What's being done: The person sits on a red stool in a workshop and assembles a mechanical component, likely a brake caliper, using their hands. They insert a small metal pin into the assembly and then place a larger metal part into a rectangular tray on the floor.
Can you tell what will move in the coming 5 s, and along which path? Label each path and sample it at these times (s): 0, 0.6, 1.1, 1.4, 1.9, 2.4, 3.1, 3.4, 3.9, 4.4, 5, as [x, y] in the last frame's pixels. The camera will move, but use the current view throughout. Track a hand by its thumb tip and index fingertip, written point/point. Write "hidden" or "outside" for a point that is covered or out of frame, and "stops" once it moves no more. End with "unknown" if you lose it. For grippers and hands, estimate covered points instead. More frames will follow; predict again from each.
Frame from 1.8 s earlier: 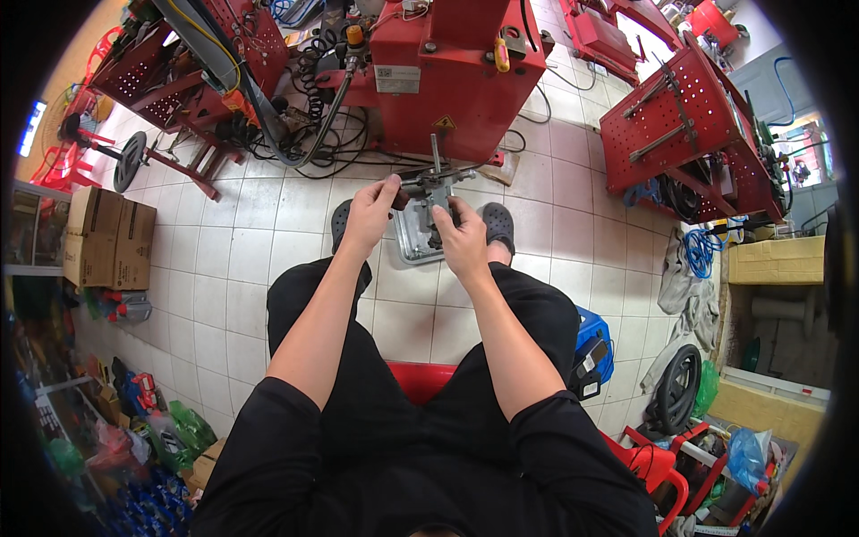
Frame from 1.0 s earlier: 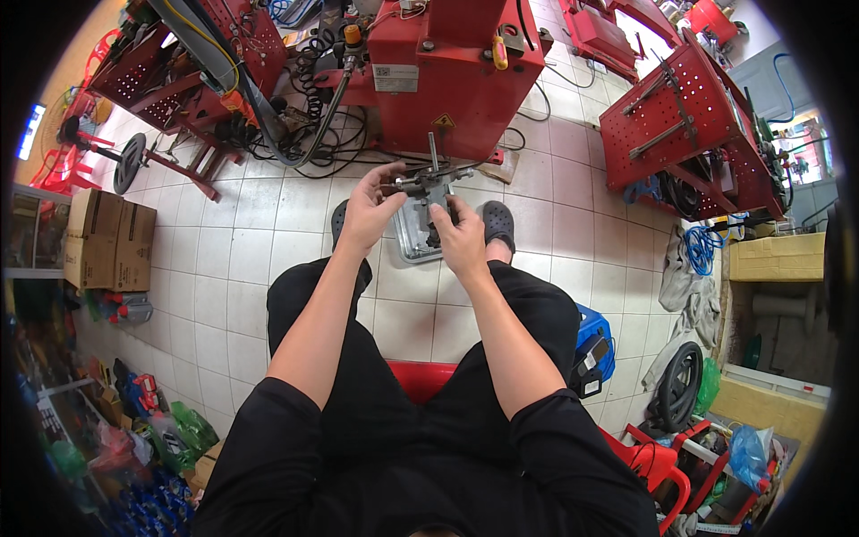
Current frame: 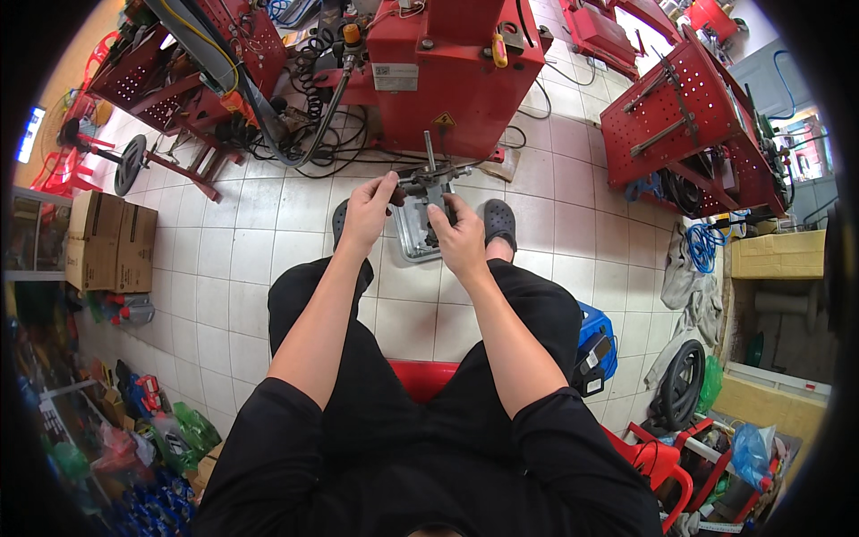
cylindrical metal puller assembly with threaded rod: [434, 195] [440, 194] [437, 194] [437, 196] [438, 196] [436, 195] [438, 195] [434, 196] [440, 199] [426, 204] [407, 203]
left hand: [394, 187]/[400, 183] [398, 176]/[404, 180] [397, 183]/[399, 179] [402, 182]/[400, 172] [408, 185]/[398, 160] [404, 186]/[403, 180] [392, 171]/[402, 178] [403, 178]/[406, 188] [355, 166]/[384, 162] [433, 207]/[448, 216] [379, 177]/[415, 194]
right hand: [431, 207]/[439, 200] [437, 204]/[440, 199] [433, 207]/[436, 201] [435, 207]/[436, 202] [434, 206]/[438, 200] [433, 206]/[437, 201] [435, 205]/[438, 201] [433, 207]/[440, 200] [455, 194]/[444, 190] [423, 219]/[467, 180] [448, 235]/[452, 234]

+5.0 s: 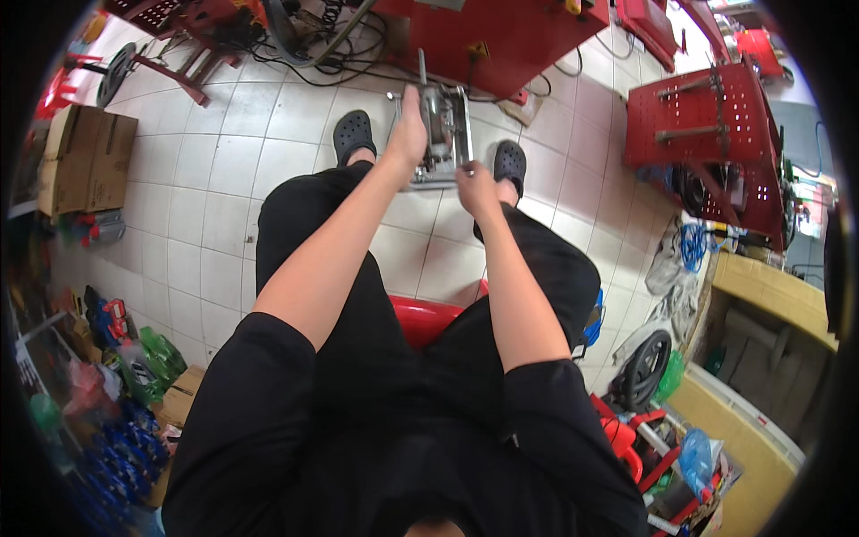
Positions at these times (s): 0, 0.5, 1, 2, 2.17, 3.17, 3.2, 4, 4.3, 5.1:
cylindrical metal puller assembly with threaded rod: [434, 124] [381, 125] [381, 120] [384, 103] [388, 101] [399, 105] [399, 105] [397, 108] [427, 140] [463, 343]
small metal pin bolt: hidden hidden hidden hidden hidden hidden hidden hidden [460, 157] [540, 342]
left hand: [406, 89]/[444, 115] [361, 106]/[396, 125] [354, 98]/[395, 119] [356, 83]/[398, 102] [359, 81]/[401, 97] [375, 81]/[412, 107] [375, 81]/[413, 107] [420, 101]/[423, 108] [451, 133]/[455, 138] [504, 346]/[509, 323]
right hand: [463, 166]/[466, 167] [440, 186]/[442, 184] [430, 187]/[433, 182] [406, 184]/[408, 189] [409, 181]/[409, 185] [419, 177]/[420, 179] [418, 176]/[420, 178] [438, 102]/[440, 110] [458, 166]/[461, 169] [605, 350]/[603, 328]

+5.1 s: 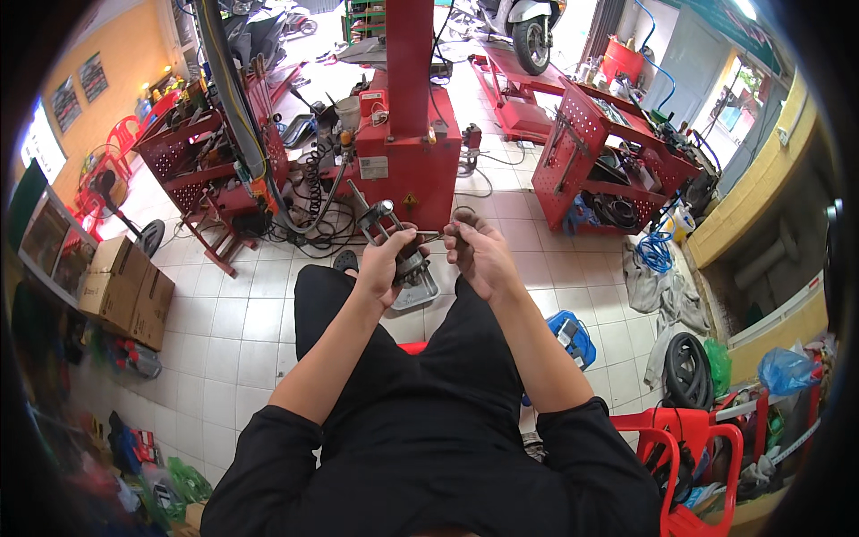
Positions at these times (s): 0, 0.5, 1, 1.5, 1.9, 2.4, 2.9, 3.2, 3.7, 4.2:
cylindrical metal puller assembly with threaded rod: [396, 242] [387, 265] [388, 266] [392, 268] [394, 268] [394, 271] [388, 269] [388, 269] [381, 265] [390, 267]
small metal pin bolt: [432, 234] [421, 252] [421, 254] [418, 259] [418, 261] [414, 264] [413, 264] [415, 261] [412, 261] [420, 260]
left hand: [410, 231]/[412, 228] [400, 251]/[402, 252] [402, 255]/[406, 252] [405, 258]/[411, 258] [406, 261]/[413, 261] [407, 265]/[414, 264] [393, 257]/[400, 257] [396, 254]/[401, 254] [398, 255]/[401, 252] [405, 258]/[406, 253]
right hand: [463, 220]/[457, 215] [447, 236]/[438, 238] [438, 243]/[433, 246] [423, 261]/[425, 254] [421, 264]/[424, 259] [420, 261]/[434, 257] [423, 273]/[429, 261] [421, 271]/[426, 263] [422, 273]/[429, 269] [427, 261]/[429, 266]

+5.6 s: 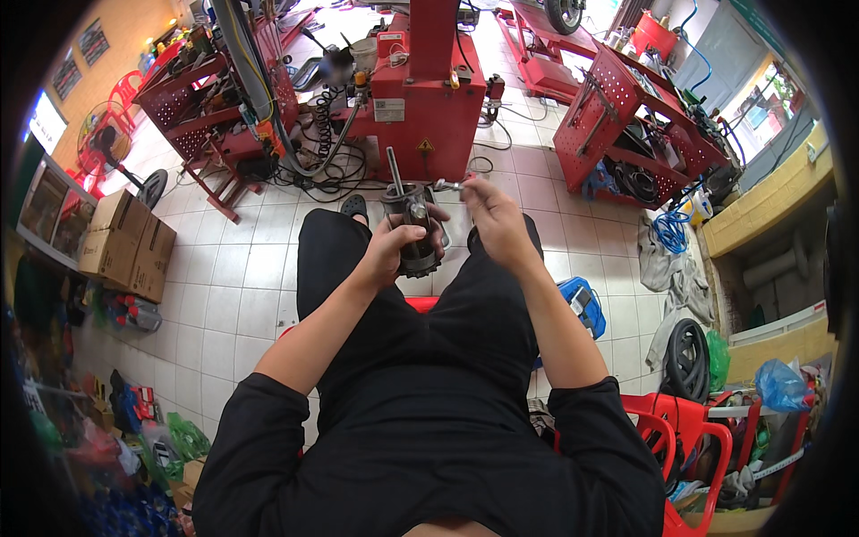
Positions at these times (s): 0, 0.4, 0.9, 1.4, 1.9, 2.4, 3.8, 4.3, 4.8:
small metal pin bolt: [454, 185] [456, 187] [447, 201] [462, 185] [443, 218] [442, 218] [452, 205] [458, 191] [437, 196]
left hand: [421, 230]/[442, 207] [425, 233]/[443, 208] [422, 225]/[440, 201] [428, 226]/[441, 211] [434, 221]/[431, 198] [429, 219]/[432, 203] [406, 198]/[407, 205] [419, 204]/[420, 208] [425, 203]/[426, 213]
right hand: [465, 194]/[462, 194] [467, 195]/[464, 196] [465, 200]/[462, 202] [471, 194]/[468, 196] [455, 217]/[457, 220] [450, 227]/[455, 221] [456, 207]/[452, 208] [473, 193]/[462, 189] [447, 196]/[442, 180]

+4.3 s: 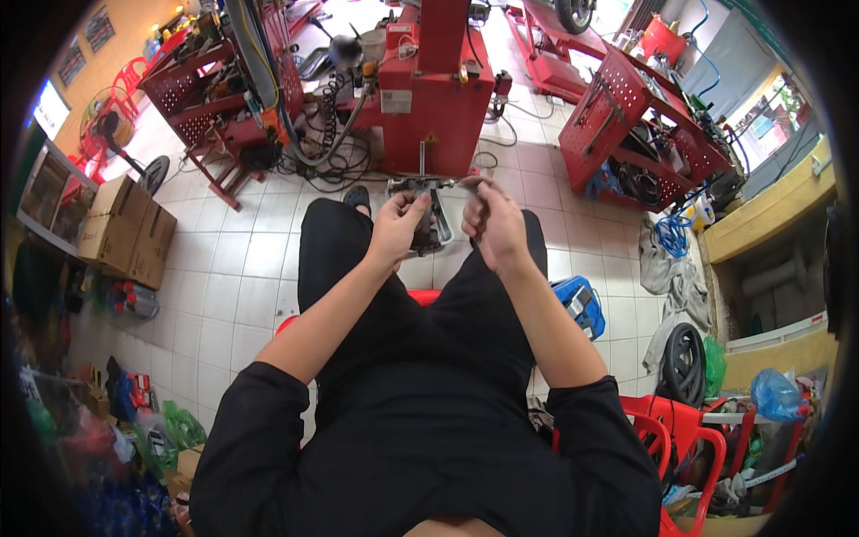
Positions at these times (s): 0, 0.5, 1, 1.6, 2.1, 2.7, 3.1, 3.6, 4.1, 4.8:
small metal pin bolt: [464, 185] [443, 190] [443, 199] [441, 210] [442, 199] [439, 214] [444, 219] stops
left hand: [424, 197]/[425, 201] [430, 197]/[431, 206] [422, 206]/[424, 216] [428, 213]/[427, 216] [423, 209]/[421, 210] [427, 216]/[426, 211] stops
right hand: [480, 188]/[469, 184] [453, 190]/[448, 174] [455, 188]/[454, 197] [446, 206]/[444, 206] [446, 201]/[446, 207] [442, 208]/[441, 218] [445, 213]/[445, 216] [440, 218]/[436, 216] [437, 220]/[432, 218] [442, 211]/[443, 219]

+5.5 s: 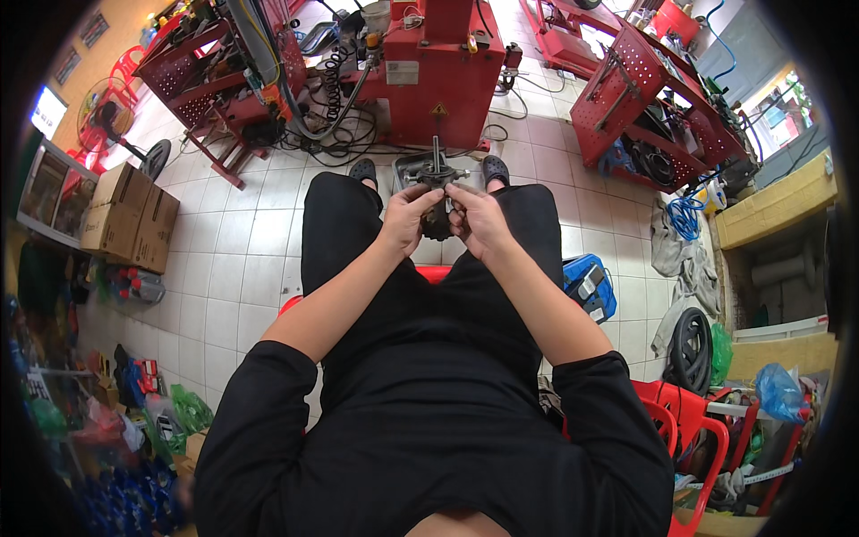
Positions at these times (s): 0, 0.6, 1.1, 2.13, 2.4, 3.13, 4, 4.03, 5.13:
cylindrical metal puller assembly with threaded rod: [436, 205] [437, 205] [437, 206] [439, 207] [438, 208] [436, 208] [429, 168] [431, 167] [446, 167]
small metal pin bolt: [448, 201] [450, 200] [446, 196] [450, 197] [447, 197] [447, 198] [457, 142] stops
left hand: [437, 192]/[437, 189] [439, 194]/[441, 189] [437, 192]/[432, 187] [439, 196]/[437, 189] [437, 195]/[435, 189] [436, 197]/[433, 189] [422, 156]/[425, 150] [424, 156]/[425, 148] [452, 154]/[449, 147]
right hand: [451, 185]/[452, 193] [455, 184]/[459, 195] [452, 186]/[459, 196] [453, 188]/[459, 197] [451, 188]/[460, 198] [452, 190]/[456, 197] [463, 148]/[469, 135] [465, 146]/[470, 133] [472, 159]/[471, 142]

